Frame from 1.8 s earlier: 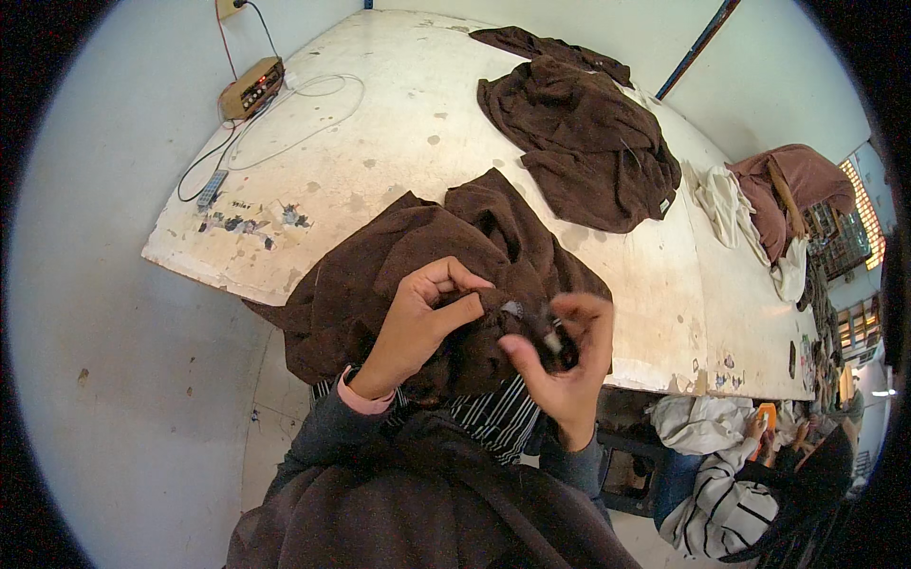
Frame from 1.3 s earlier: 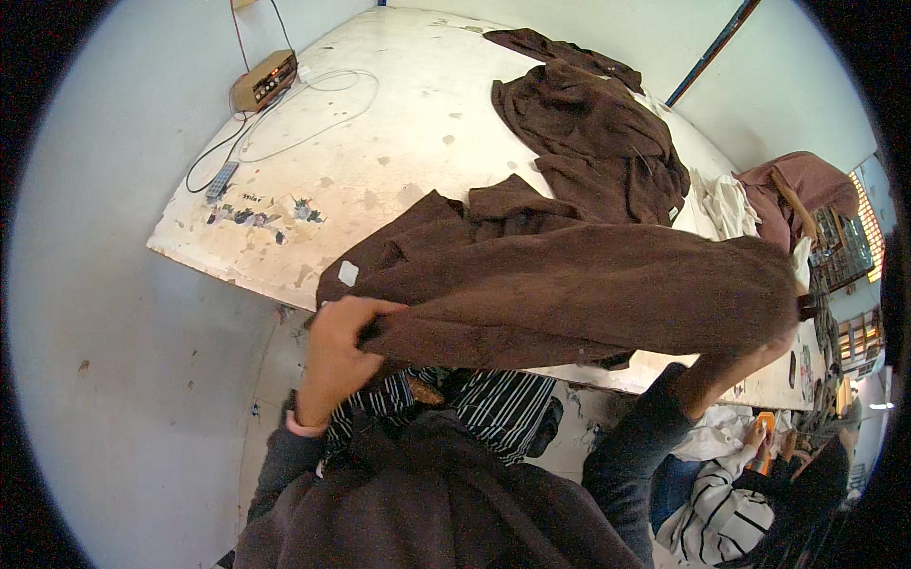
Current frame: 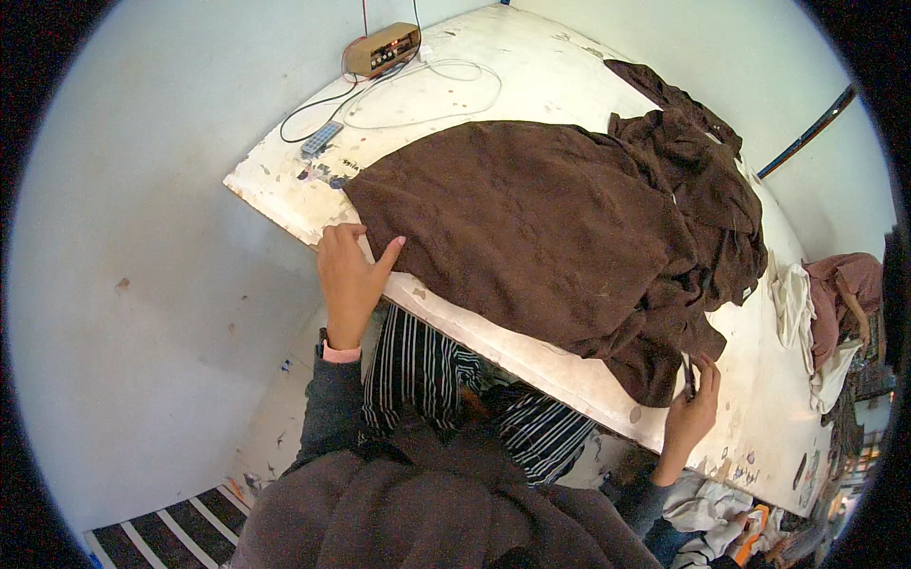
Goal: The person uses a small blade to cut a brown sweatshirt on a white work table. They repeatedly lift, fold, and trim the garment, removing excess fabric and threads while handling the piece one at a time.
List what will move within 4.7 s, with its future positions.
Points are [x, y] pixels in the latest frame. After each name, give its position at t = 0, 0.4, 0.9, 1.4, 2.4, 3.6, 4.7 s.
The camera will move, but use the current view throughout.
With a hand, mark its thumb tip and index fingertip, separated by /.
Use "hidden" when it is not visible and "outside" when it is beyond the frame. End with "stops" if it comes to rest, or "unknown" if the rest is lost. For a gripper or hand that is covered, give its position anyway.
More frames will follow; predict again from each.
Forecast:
brown sweatshirt: [548, 242] [550, 238] [527, 259] [526, 263] [527, 264] [571, 303] [562, 311]
small black thread snips: [690, 378] [584, 342] [557, 350] [544, 392] hidden [611, 367] [522, 392]
left hand: [398, 239]/[362, 227] [367, 215]/[361, 213] [426, 357]/[418, 315] [365, 316]/[364, 290] [322, 295]/[317, 267] [501, 314]/[506, 294] [493, 383]/[516, 335]
right hand: [677, 386]/[686, 359] [593, 349]/[583, 321] [540, 348]/[533, 320] [521, 385]/[521, 381] [538, 433]/[536, 407] [596, 364]/[610, 338] [509, 380]/[529, 387]

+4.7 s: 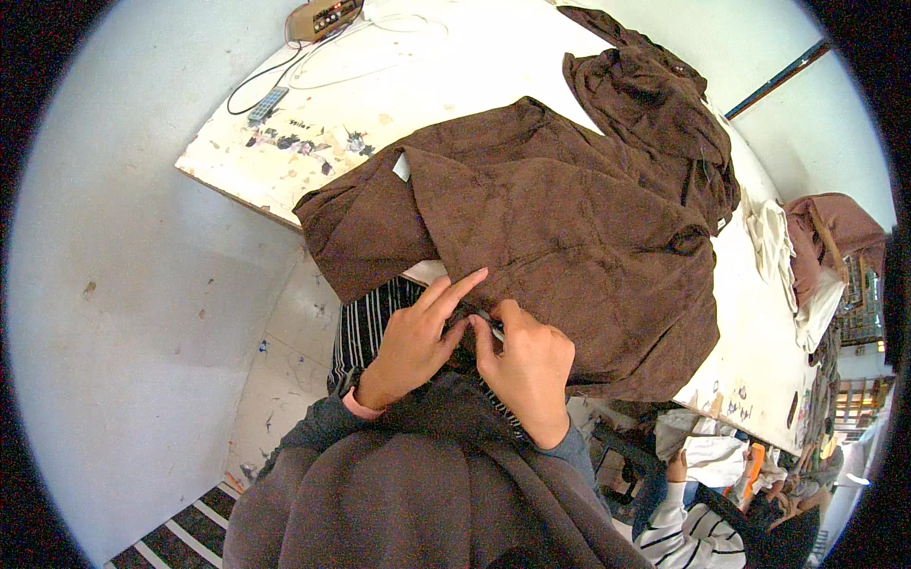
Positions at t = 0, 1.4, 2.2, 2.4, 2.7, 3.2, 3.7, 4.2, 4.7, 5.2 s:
brown sweatshirt: [527, 242] [531, 240] [531, 240] [528, 237] [530, 237] [528, 236] [542, 234] [543, 235] [545, 234] [550, 238]
small black thread snips: [494, 330] [557, 288] [550, 292] [538, 298] [528, 285] [521, 290] hidden hidden hidden hidden
left hand: [463, 324]/[480, 270] [497, 284]/[492, 279] [481, 280]/[492, 269] [477, 274]/[487, 264] [475, 276]/[493, 261] [477, 255]/[478, 248] [531, 254]/[533, 236] [512, 205]/[513, 208] [541, 312]/[539, 299] [339, 295]/[345, 297]
right hand: [478, 319]/[500, 324] [541, 283]/[553, 281] [531, 289]/[552, 279] [521, 289]/[540, 290] [512, 279]/[539, 284] [497, 279]/[522, 286] [606, 274]/[605, 287] [583, 281]/[587, 289] [585, 282]/[589, 288] [578, 283]/[582, 290]

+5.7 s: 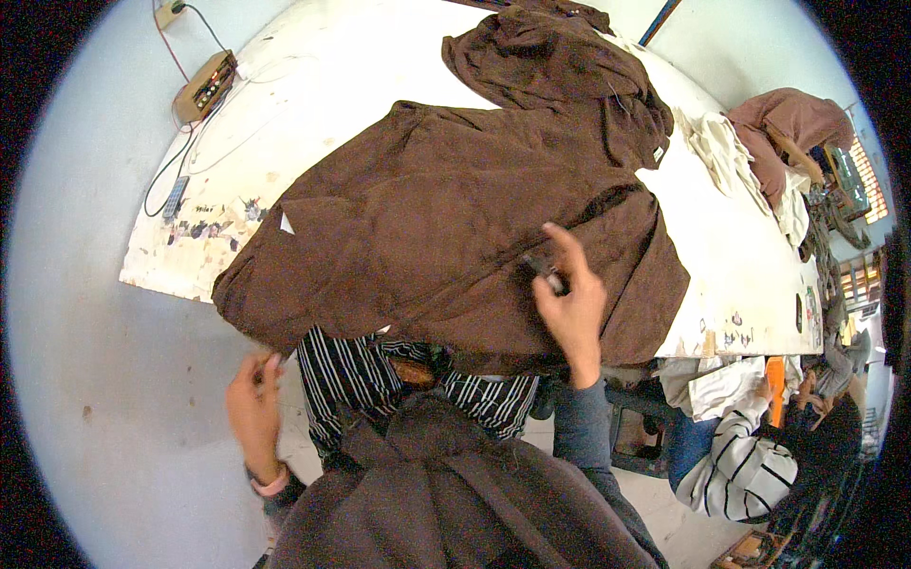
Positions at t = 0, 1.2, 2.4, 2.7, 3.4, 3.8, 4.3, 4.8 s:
brown sweatshirt: [455, 235] [414, 247] [419, 246] [415, 246] [405, 244] stops
small black thread snips: [545, 272] hidden [511, 346] [498, 329] [535, 345] [532, 362] [567, 339] [586, 306]
left hand: [275, 367]/[268, 356] [485, 331]/[489, 315] [483, 320]/[478, 315] [478, 326]/[472, 323] [483, 324]/[478, 304] [481, 313]/[478, 316] [470, 391]/[458, 365] [511, 323]/[483, 295]
right hand: [545, 275]/[553, 229] [468, 391]/[457, 347] [511, 356]/[526, 341] [503, 347]/[517, 332] [504, 336]/[511, 326] [518, 357]/[539, 342] [542, 340]/[574, 315] [547, 287]/[547, 287]

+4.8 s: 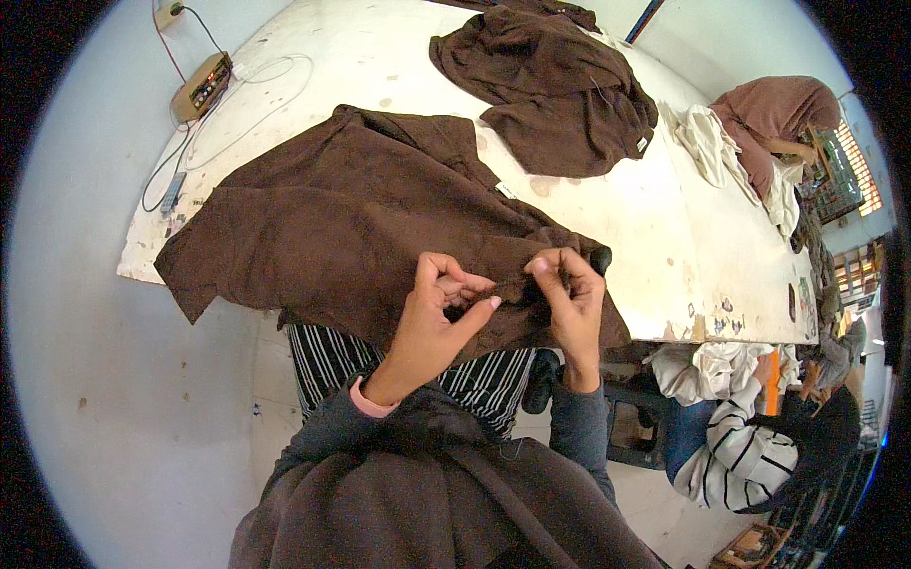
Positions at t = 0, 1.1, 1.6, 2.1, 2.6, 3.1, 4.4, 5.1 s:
brown sweatshirt: [391, 232] [388, 234] [389, 233] [385, 231] [384, 231] [383, 234] [375, 232] [369, 232]
small black thread snips: [567, 284] [543, 303] [538, 302] [549, 308] [526, 301] [522, 324] [534, 301] [512, 345]
left hand: [494, 303]/[466, 277] [473, 299]/[453, 280] [472, 299]/[450, 278] [467, 296]/[447, 271] [470, 297]/[449, 272] [447, 282]/[442, 245] [443, 295]/[471, 287] [463, 297]/[467, 274]
right hand: [527, 267]/[527, 267] [520, 304]/[538, 300] [507, 298]/[515, 278] [517, 301]/[535, 283] [509, 306]/[521, 291] [504, 328]/[512, 299] [496, 299]/[494, 297] [483, 330]/[491, 312]

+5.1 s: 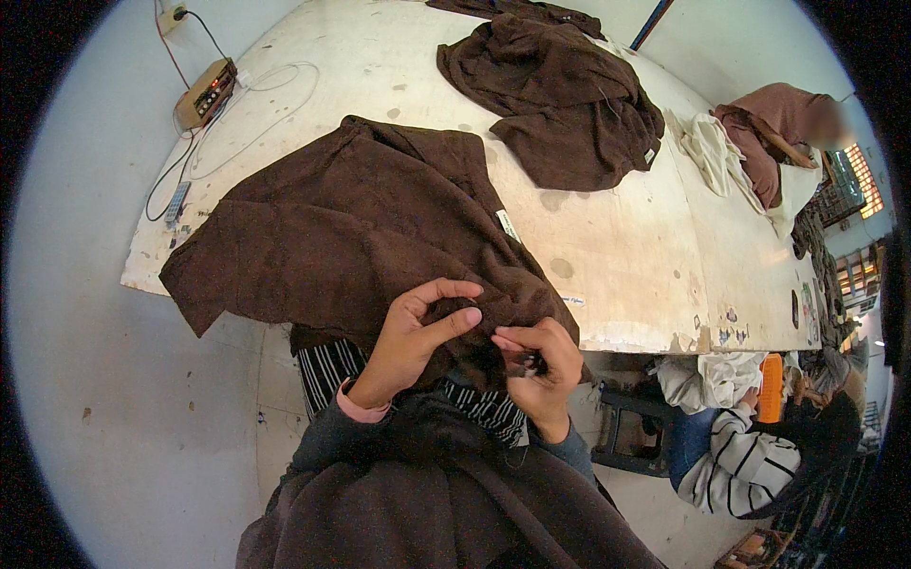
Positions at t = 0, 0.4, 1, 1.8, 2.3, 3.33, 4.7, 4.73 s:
brown sweatshirt: [382, 249] [378, 247] [379, 248] [383, 251] [378, 252] [372, 258] [437, 288] [436, 286]
small black thread snips: [524, 363] [533, 345] [523, 349] [567, 286] [495, 345] [549, 362] [761, 322] [766, 309]
left hand: [476, 315]/[480, 292] [466, 303]/[472, 282] [468, 306]/[474, 284] [465, 337]/[462, 287] [466, 336]/[456, 273] [480, 346]/[487, 326] [283, 286]/[283, 259] [271, 275]/[270, 247]
right hand: [495, 348]/[504, 331] [507, 345]/[528, 323] [493, 340]/[507, 320] [549, 280]/[549, 255] [489, 343]/[484, 312] [509, 355]/[526, 344] [743, 280]/[756, 277] [752, 271]/[765, 269]

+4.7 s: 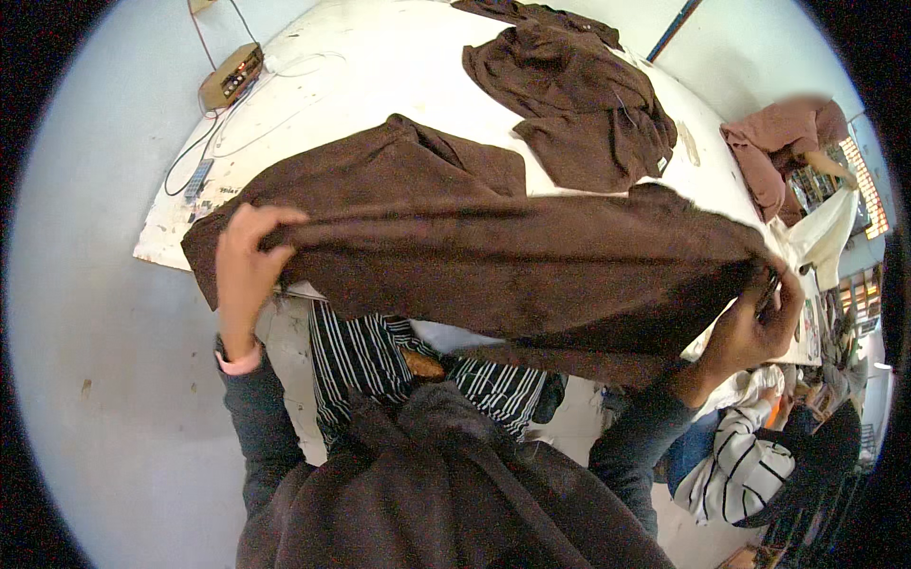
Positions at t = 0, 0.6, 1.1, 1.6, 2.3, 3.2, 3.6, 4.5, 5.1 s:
brown sweatshirt: [467, 256] [436, 193] [412, 198] [412, 198] [413, 197] [418, 180] [411, 182] [420, 198] [416, 206]
small black thread snips: [769, 294] [634, 238] [486, 256] [492, 261] [491, 254] [512, 350] [453, 375] [480, 379] [562, 289]
left hand: [293, 246]/[295, 217] [300, 190]/[290, 178] [349, 216]/[340, 218] [194, 331]/[171, 317] [343, 308]/[344, 269] [350, 223]/[331, 248] [347, 219]/[329, 245] [355, 328]/[376, 315] [289, 339]/[273, 324]
right hand: [756, 259]/[768, 257] [636, 249]/[626, 215] [493, 265]/[473, 239] [497, 263]/[481, 241] [495, 259]/[482, 237] [498, 348]/[497, 335] [463, 380]/[453, 364] [456, 374]/[475, 371] [573, 300]/[574, 273]

